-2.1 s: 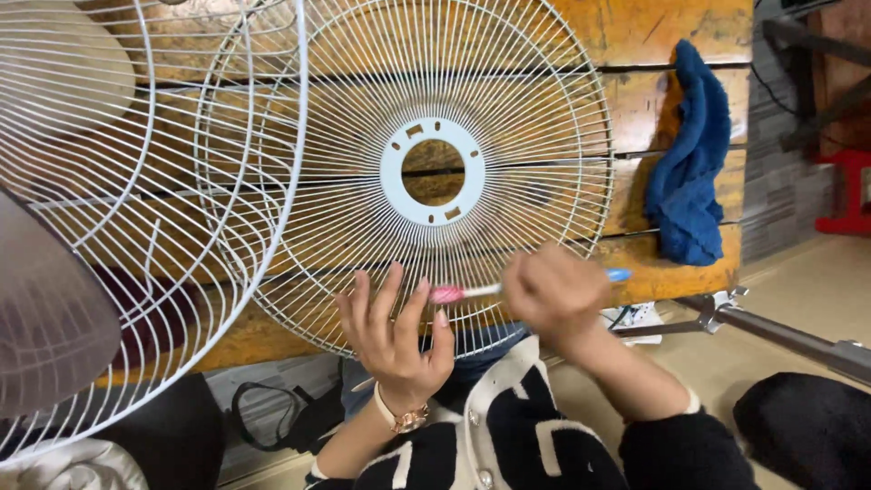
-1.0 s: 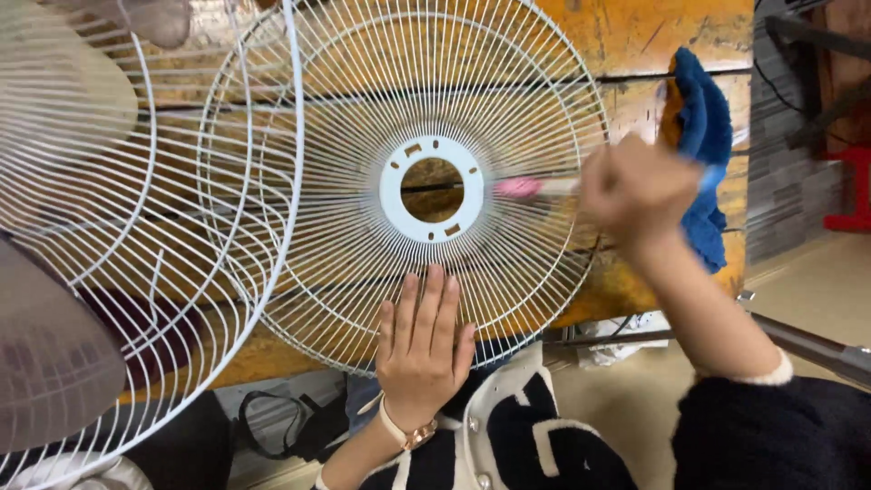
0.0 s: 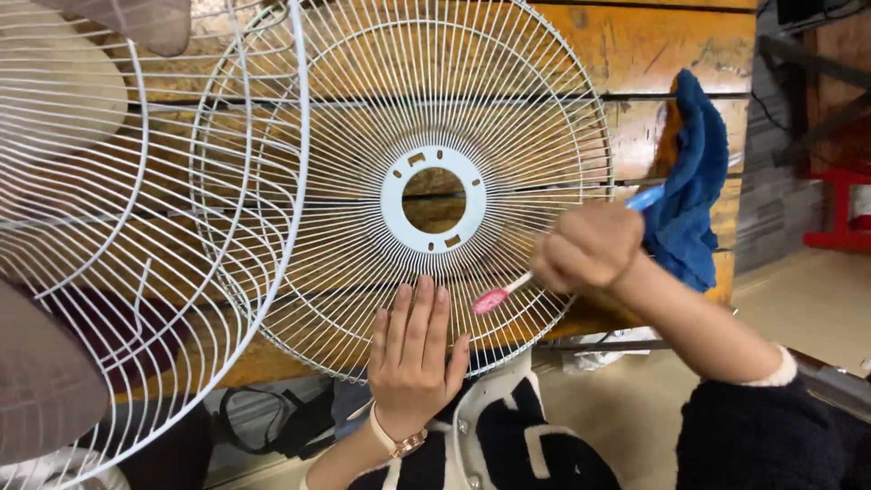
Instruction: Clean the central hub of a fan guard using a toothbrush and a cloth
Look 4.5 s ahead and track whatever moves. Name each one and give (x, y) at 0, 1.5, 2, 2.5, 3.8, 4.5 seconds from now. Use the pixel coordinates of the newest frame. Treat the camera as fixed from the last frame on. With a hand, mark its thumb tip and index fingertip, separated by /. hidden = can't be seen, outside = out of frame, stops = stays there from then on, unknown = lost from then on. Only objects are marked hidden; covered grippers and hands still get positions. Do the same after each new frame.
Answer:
pink, white and blue toothbrush: (569, 250) (572, 200) (587, 104) (561, 201) (553, 248) (590, 179)
left hand: (465, 333)/(442, 289) (465, 335)/(445, 292) (462, 333)/(439, 292) (463, 337)/(439, 295) (453, 333)/(439, 297) (455, 332)/(462, 294)
right hand: (542, 233)/(572, 261) (550, 188)/(574, 182) (561, 97)/(587, 111) (532, 183)/(558, 180) (524, 216)/(552, 222) (553, 166)/(573, 181)

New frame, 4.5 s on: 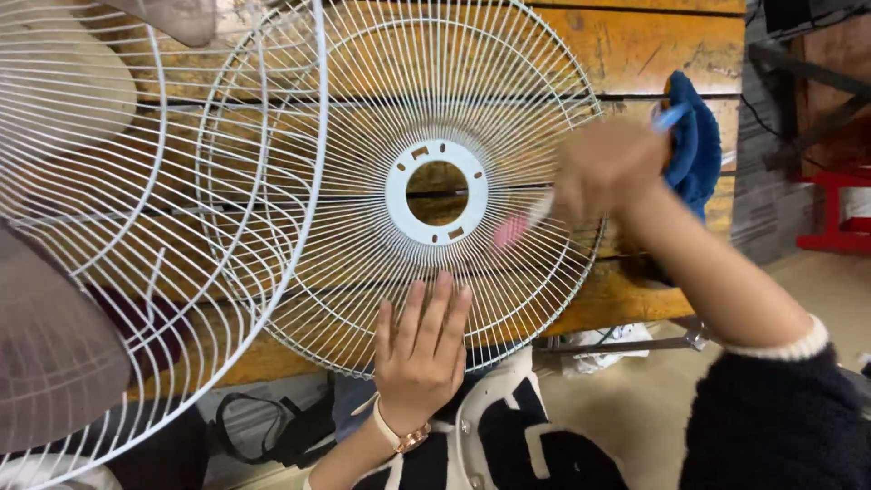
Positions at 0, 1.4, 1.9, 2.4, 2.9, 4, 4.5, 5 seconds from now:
pink, white and blue toothbrush: (588, 178) (630, 128) (600, 177) (596, 271) (570, 170) (477, 185) (509, 127) (499, 122)
round white wire fan guard with central hub ring: (437, 192) (434, 181) (439, 179) (452, 203) (448, 214) (445, 208) (446, 212) (453, 209)
left hand: (458, 327)/(465, 287) (449, 348)/(454, 328) (364, 323)/(316, 299) (337, 301)/(301, 260) (504, 324)/(491, 275) (498, 318)/(480, 275) (498, 329)/(488, 298) (513, 362)/(505, 345)
right hand: (552, 165)/(572, 180) (599, 135)/(625, 132) (571, 179)/(589, 151) (582, 259)/(592, 239) (552, 145)/(565, 174) (453, 149)/(474, 164) (481, 113)/(494, 124) (474, 117)/(485, 139)

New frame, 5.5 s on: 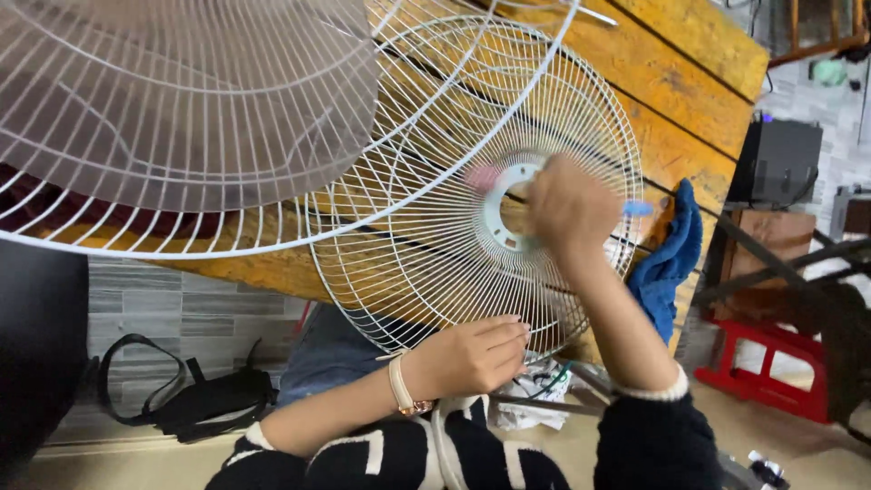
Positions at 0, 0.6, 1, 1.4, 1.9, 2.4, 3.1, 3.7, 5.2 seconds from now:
pink, white and blue toothbrush: (558, 193) (556, 214) (538, 277) (584, 270) (608, 278) (586, 274) (651, 210) (644, 241) (609, 248)
round white wire fan guard with central hub ring: (521, 207) (516, 207) (519, 205) (518, 204) (519, 201) (522, 200) (514, 199) (508, 197) (482, 203)
left hand: (522, 360)/(520, 346) (525, 354)/(521, 344) (525, 351)/(521, 343) (532, 352)/(528, 339) (531, 351)/(528, 339) (534, 350)/(532, 338) (520, 353)/(532, 338) (508, 329)/(532, 304) (507, 324)/(507, 279)
right hand: (542, 170)/(547, 188) (533, 203)/(544, 219) (517, 259)/(528, 266) (577, 255)/(575, 260) (608, 261)/(598, 262) (591, 240)/(587, 253) (639, 189)/(633, 211) (643, 229)/(628, 228) (595, 230)/(597, 246)

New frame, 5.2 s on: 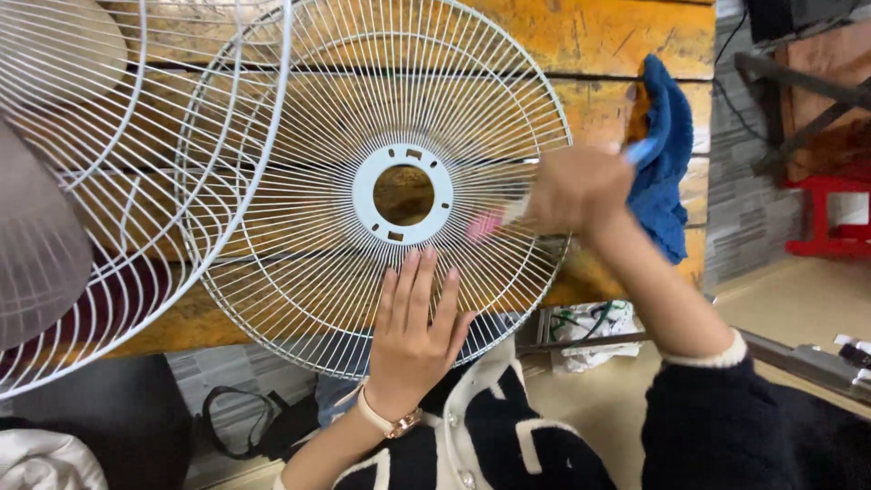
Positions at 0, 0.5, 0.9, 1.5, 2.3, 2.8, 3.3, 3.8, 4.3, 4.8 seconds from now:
pink, white and blue toothbrush: (563, 188) (542, 189) (555, 156) (561, 130) (551, 148) (539, 195) (561, 147) (576, 113) (574, 128) (548, 163)
right hand: (541, 175)/(551, 190) (518, 171)/(539, 181) (525, 139)/(543, 160) (534, 118)/(551, 141) (522, 144)/(546, 152) (514, 173)/(542, 176) (537, 131)/(555, 139) (540, 95)/(564, 125) (544, 143)/(572, 147) (521, 152)/(543, 155)

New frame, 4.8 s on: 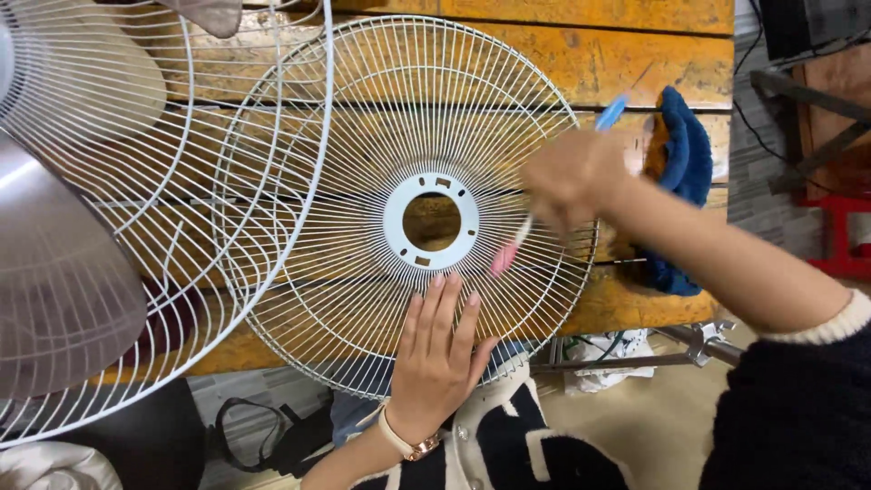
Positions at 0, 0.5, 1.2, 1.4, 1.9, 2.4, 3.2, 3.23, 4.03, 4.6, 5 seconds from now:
pink, white and blue toothbrush: (559, 186) (577, 128) (488, 87) (560, 143) (544, 131) (587, 210) (600, 174) (605, 169) (600, 274) (560, 319) (613, 215)
round white wire fan guard with central hub ring: (431, 222) (431, 216) (430, 217) (429, 216) (431, 215) (454, 224) (446, 226) (446, 226) (461, 217) (451, 218) (458, 212)
left hand: (499, 333)/(473, 292) (503, 329)/(474, 286) (501, 326)/(475, 284) (499, 325)/(476, 281) (500, 327)/(482, 284) (509, 337)/(483, 287) (503, 339)/(480, 286) (502, 338)/(480, 287) (495, 361)/(435, 292) (498, 364)/(426, 297) (501, 365)/(403, 304)
right hand: (533, 177)/(554, 179) (549, 122)/(572, 126) (465, 70)/(486, 82) (541, 128)/(554, 141) (541, 119)/(544, 135) (585, 188)/(585, 197) (593, 162)/(597, 176) (596, 157)/(597, 169) (583, 247)/(595, 259) (564, 280)/(571, 287) (612, 207)/(621, 215)

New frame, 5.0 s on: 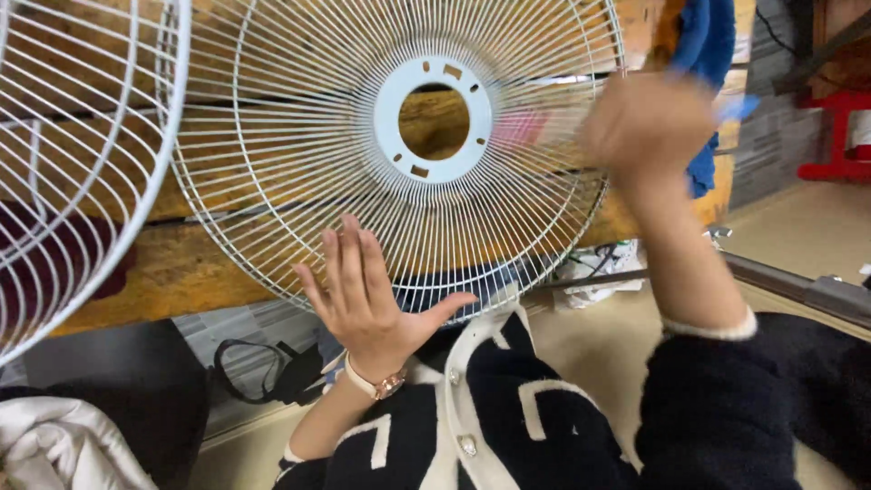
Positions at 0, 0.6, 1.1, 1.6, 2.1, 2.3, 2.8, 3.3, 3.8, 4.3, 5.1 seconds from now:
pink, white and blue toothbrush: (623, 120) (581, 157) (541, 230) (521, 246) (511, 233) (504, 243) (550, 192) (495, 245) (539, 28) (440, 87) (428, 47)
round white wire fan guard with central hub ring: (433, 121) (440, 120) (447, 124) (447, 124) (446, 128) (444, 126) (437, 130) (438, 131) (438, 135) (430, 139) (429, 133)
left hand: (487, 300)/(369, 237) (454, 294)/(353, 258) (459, 294)/(356, 259) (460, 295)/(357, 259) (459, 297)/(356, 263) (458, 297)/(357, 266) (444, 300)/(354, 262) (444, 297)/(353, 260) (445, 289)/(370, 254) (432, 285)/(301, 245) (429, 272)/(293, 235)
right hand: (622, 110)/(633, 121) (545, 161)/(555, 175) (522, 205)/(537, 218) (493, 218)/(512, 226) (481, 208)/(500, 216) (474, 207)/(506, 215) (527, 165)/(548, 182) (476, 205)/(492, 215) (514, 38)/outside (435, 87)/(396, 37) (428, 83)/(370, 32)

